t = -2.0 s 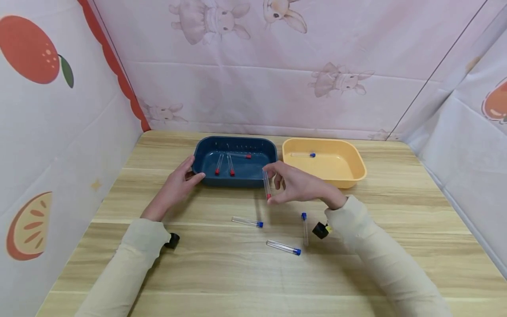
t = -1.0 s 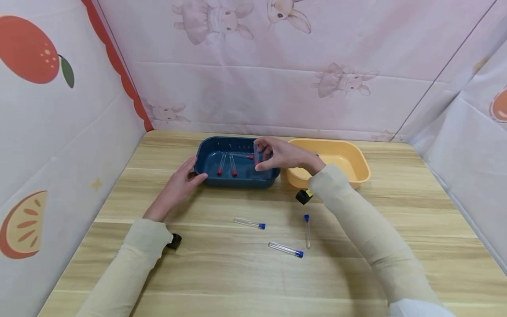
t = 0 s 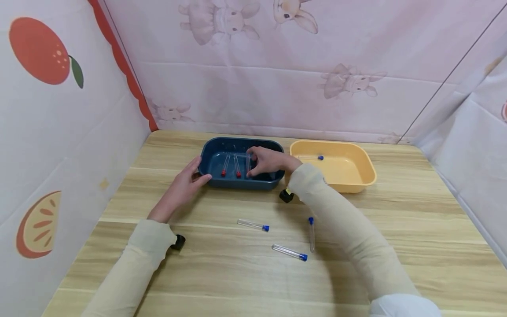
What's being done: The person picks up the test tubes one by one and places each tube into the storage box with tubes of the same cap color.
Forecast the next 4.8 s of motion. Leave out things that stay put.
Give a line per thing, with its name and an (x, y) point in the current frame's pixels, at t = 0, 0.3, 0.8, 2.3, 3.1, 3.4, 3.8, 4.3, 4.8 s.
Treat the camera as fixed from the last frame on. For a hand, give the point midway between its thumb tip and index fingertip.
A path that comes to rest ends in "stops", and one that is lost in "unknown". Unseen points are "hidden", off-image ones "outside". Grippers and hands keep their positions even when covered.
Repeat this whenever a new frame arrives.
right hand: (243, 163) (243, 165) (242, 165) (247, 155) (282, 145) (298, 147) (324, 148) (352, 154) (368, 160)

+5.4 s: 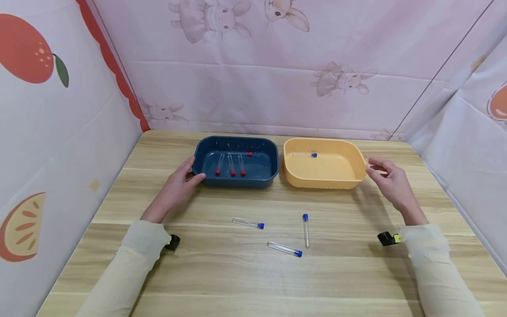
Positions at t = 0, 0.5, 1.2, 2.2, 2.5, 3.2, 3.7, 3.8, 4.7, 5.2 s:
left hand: (196, 163) (196, 163) (196, 163) (194, 157) (201, 164) (236, 209) (245, 217) (246, 218) (255, 217) (256, 220)
right hand: (363, 164) (361, 168) (357, 168) stops

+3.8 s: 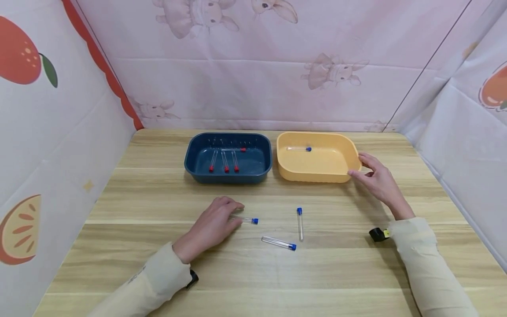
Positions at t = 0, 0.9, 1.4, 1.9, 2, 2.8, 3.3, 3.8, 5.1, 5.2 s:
left hand: (240, 214) (248, 213) (249, 216) (251, 223) stops

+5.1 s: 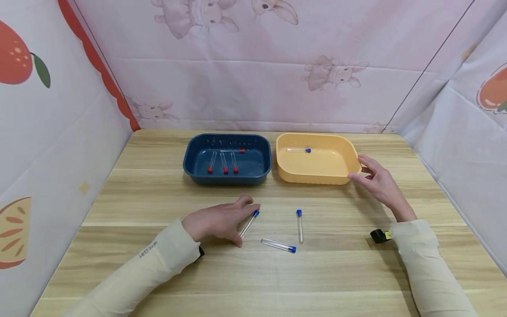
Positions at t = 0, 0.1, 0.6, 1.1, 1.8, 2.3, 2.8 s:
blue-capped test tube: (250, 225) (250, 225) (250, 225) (256, 216) (288, 176) (308, 157) hidden
left hand: (250, 224) (250, 225) (250, 226) (256, 218) (289, 180) (308, 160) unknown

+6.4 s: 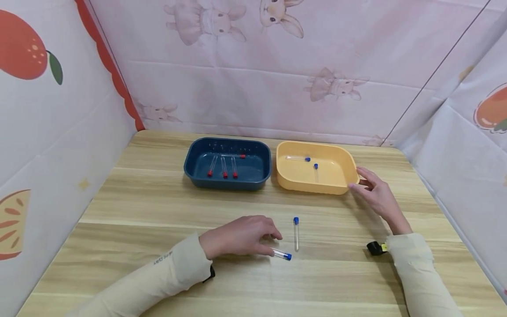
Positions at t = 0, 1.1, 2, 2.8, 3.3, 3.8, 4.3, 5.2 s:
blue-capped test tube: (276, 253) (272, 241) (273, 229) (273, 230) (273, 230) (297, 201) (314, 170) (310, 168)
left hand: (275, 247) (268, 243) (273, 226) (273, 232) (274, 232) (296, 205) (312, 173) (306, 174)

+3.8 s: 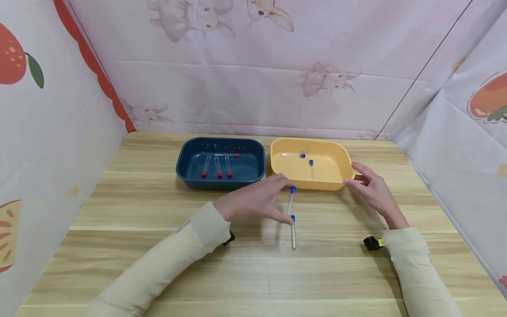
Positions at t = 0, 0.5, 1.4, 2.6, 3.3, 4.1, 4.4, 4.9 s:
blue-capped test tube: (291, 201) (307, 168) (304, 165) (304, 167) stops
left hand: (291, 203) (306, 170) (301, 171) (302, 167) (306, 156) (307, 164) (300, 179) (291, 195)

